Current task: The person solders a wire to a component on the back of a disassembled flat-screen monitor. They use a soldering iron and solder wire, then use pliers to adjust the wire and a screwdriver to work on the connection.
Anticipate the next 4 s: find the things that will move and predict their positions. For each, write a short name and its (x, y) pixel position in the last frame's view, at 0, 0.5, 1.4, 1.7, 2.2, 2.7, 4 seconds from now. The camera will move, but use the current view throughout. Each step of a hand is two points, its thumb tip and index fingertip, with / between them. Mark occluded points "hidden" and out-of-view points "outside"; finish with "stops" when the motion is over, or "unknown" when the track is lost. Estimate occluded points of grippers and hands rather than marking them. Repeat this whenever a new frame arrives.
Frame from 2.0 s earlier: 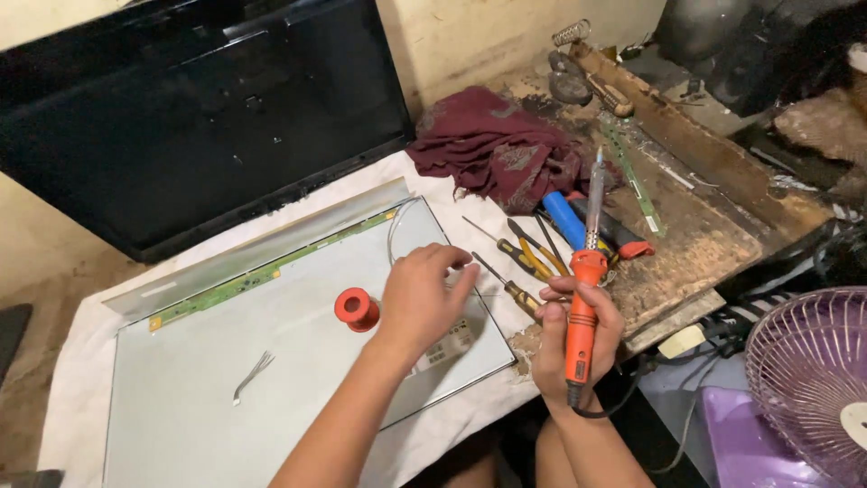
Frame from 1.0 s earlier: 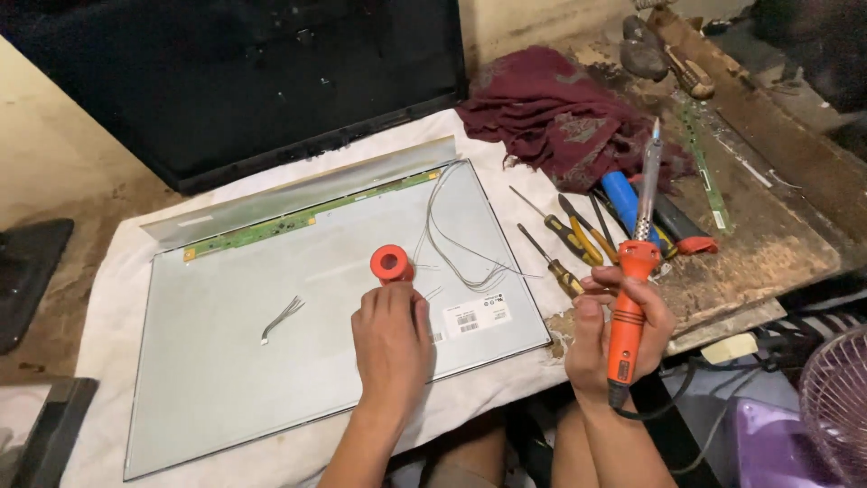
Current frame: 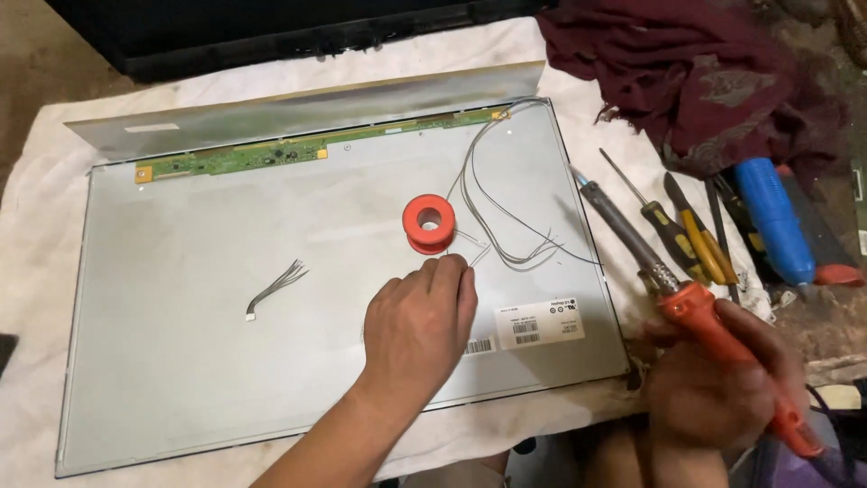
orange soldering iron: (695, 312) (635, 333) (629, 337) (628, 336) (626, 336) (622, 332) (615, 328)
left hand: (461, 270)/(452, 283) (458, 276)/(453, 278) (458, 274)/(453, 282) (458, 274)/(453, 282) (455, 272)/(451, 283) (454, 273)/(448, 279) (451, 270)/(444, 268)
right hand: (746, 363)/(731, 308) (687, 375)/(668, 329) (691, 377)/(661, 324) (689, 376)/(661, 325) (689, 376)/(658, 325) (682, 371)/(653, 321) (676, 366)/(641, 318)

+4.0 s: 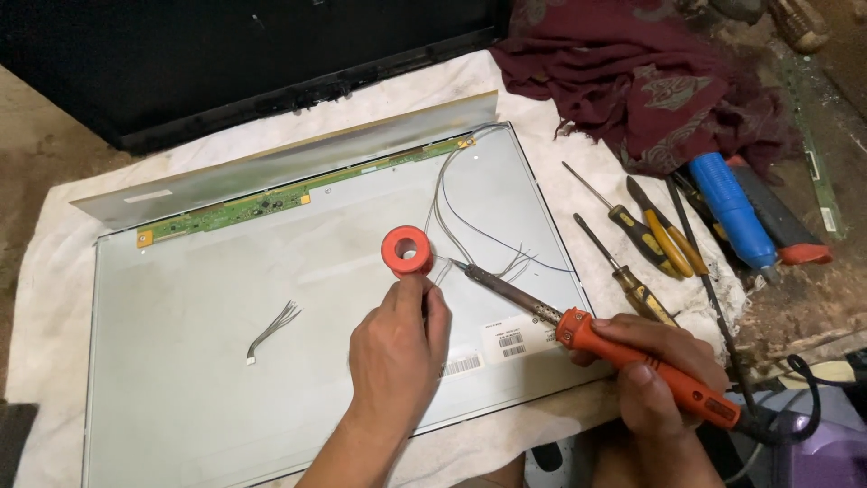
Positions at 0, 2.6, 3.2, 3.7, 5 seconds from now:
orange soldering iron: (583, 332) outside stops
yellow-handled cutting pliers: (660, 225) (660, 225) (802, 206) (845, 372) (524, 264)
thin black wire: (489, 237) (489, 237) (472, 237) (462, 237) (465, 232)
bundle of grey wires: (447, 233) (460, 299) stops
left hand: (429, 294)/(422, 293) (413, 356)/(430, 325) (553, 339)/(558, 309) (562, 286)/(564, 276) (459, 236)/(474, 221)
right hand: (636, 362)/(604, 320) outside (804, 220)/(807, 186) outside/(838, 361) (515, 274)/(520, 253)

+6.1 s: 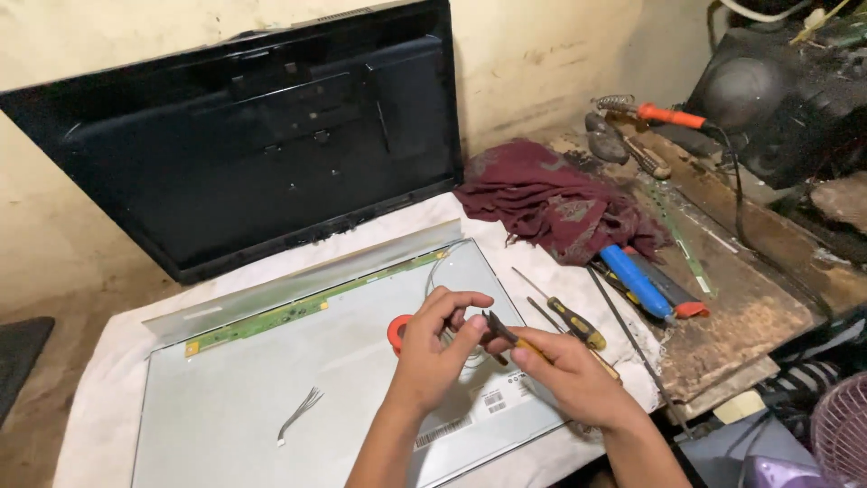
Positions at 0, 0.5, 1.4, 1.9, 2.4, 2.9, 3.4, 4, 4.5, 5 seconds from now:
yellow-handled cutting pliers: (512, 339) (516, 351) (529, 319) (583, 297) (516, 333) (520, 339) (682, 282) (564, 313) (588, 295) (588, 295)
thin black wire: (467, 317) (457, 316) (476, 317) (473, 311) (470, 305) (473, 309) (451, 296) (476, 310) (514, 326) (519, 335)
left hand: (480, 319)/(490, 304) (462, 306)/(468, 303) (512, 339)/(507, 341) (487, 319)/(495, 304) (470, 307)/(477, 297) (476, 314)/(478, 312) (446, 311)/(453, 307) (481, 310)/(483, 311) (510, 330)/(509, 333) (513, 336)/(514, 338)
right hand: (515, 352)/(491, 344) (519, 361)/(489, 364) (519, 331)/(522, 346) (604, 290)/(576, 300) (510, 343)/(509, 338) (510, 345)/(525, 355) (696, 258)/(669, 280) (551, 313)/(552, 331) (530, 333)/(528, 319) (533, 335)/(532, 337)

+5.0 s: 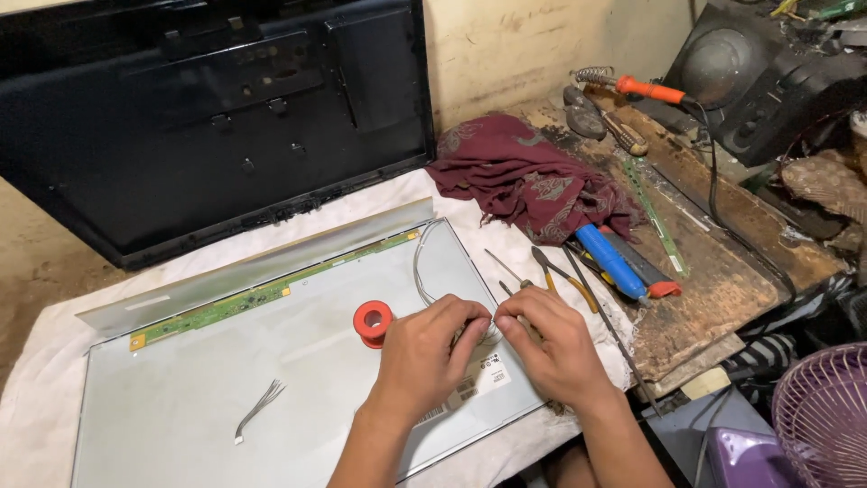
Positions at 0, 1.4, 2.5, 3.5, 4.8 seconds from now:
orange soldering iron: (631, 85) (631, 85) (631, 85) (631, 85) (675, 45)
thin black wire: (488, 317) (486, 319) (482, 309) (449, 304) (421, 312)
left hand: (481, 319)/(482, 322) (476, 319)/(479, 321) (475, 320)/(477, 314) (399, 327)/(396, 273) (414, 355)/(419, 355)
right hand: (500, 318)/(500, 320) (493, 326)/(497, 316) (498, 321)/(483, 292) (460, 331)/(454, 331) (703, 50)/(684, 54)

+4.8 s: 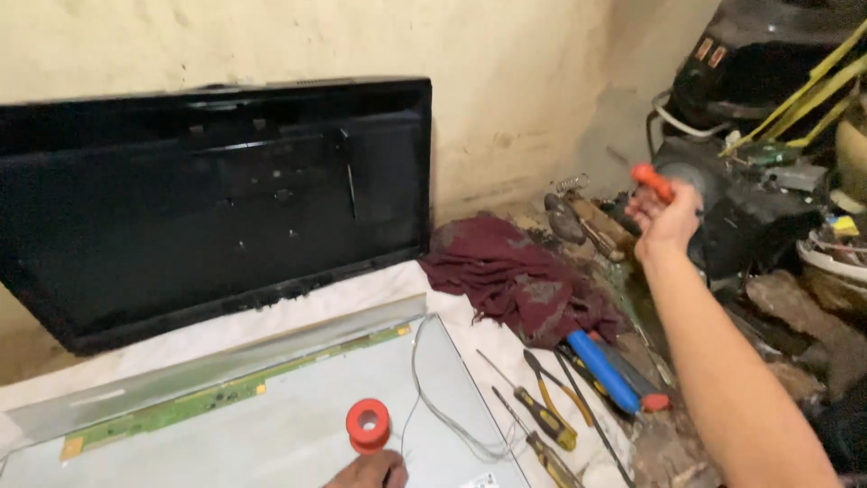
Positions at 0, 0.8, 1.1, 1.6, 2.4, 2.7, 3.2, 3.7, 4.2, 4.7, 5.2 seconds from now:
orange soldering iron: (648, 176) (600, 414) (547, 452) (530, 471) (523, 475) (523, 474) (519, 474) (515, 474) stops
thin black wire: (408, 420) (423, 433) (423, 447) (423, 458) stops
left hand: (398, 473)/(402, 472) (393, 469)/(392, 480) (390, 469)/(391, 475) (387, 463)/(387, 475) (386, 464)/(386, 476) (388, 464)/(387, 466) stops
right hand: (673, 184)/(656, 185) (635, 448)/(625, 415) (594, 479)/(577, 438) (574, 487)/(562, 457) outside/(554, 459) outside/(552, 458) outside/(548, 456) outside/(542, 457) outside/(541, 457) (552, 485)/(535, 456) (549, 484)/(532, 455)

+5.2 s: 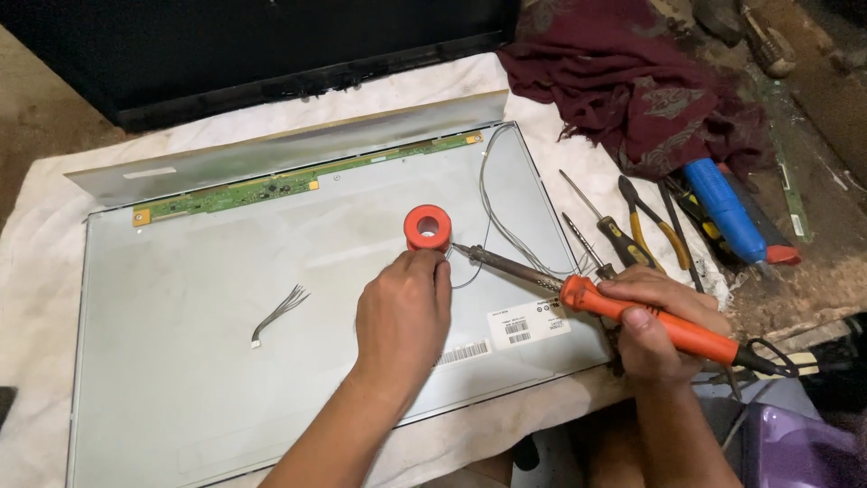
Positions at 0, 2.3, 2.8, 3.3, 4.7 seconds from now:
orange soldering iron: (585, 294) outside outside outside outside
thin black wire: (480, 267) hidden hidden (472, 238) (500, 253)
bundle of grey wires: (497, 224) (497, 224) (497, 224) (497, 224) (512, 238)
right hand: (631, 312)/(612, 282) outside outside outside/(787, 7) (564, 309)/(551, 283)

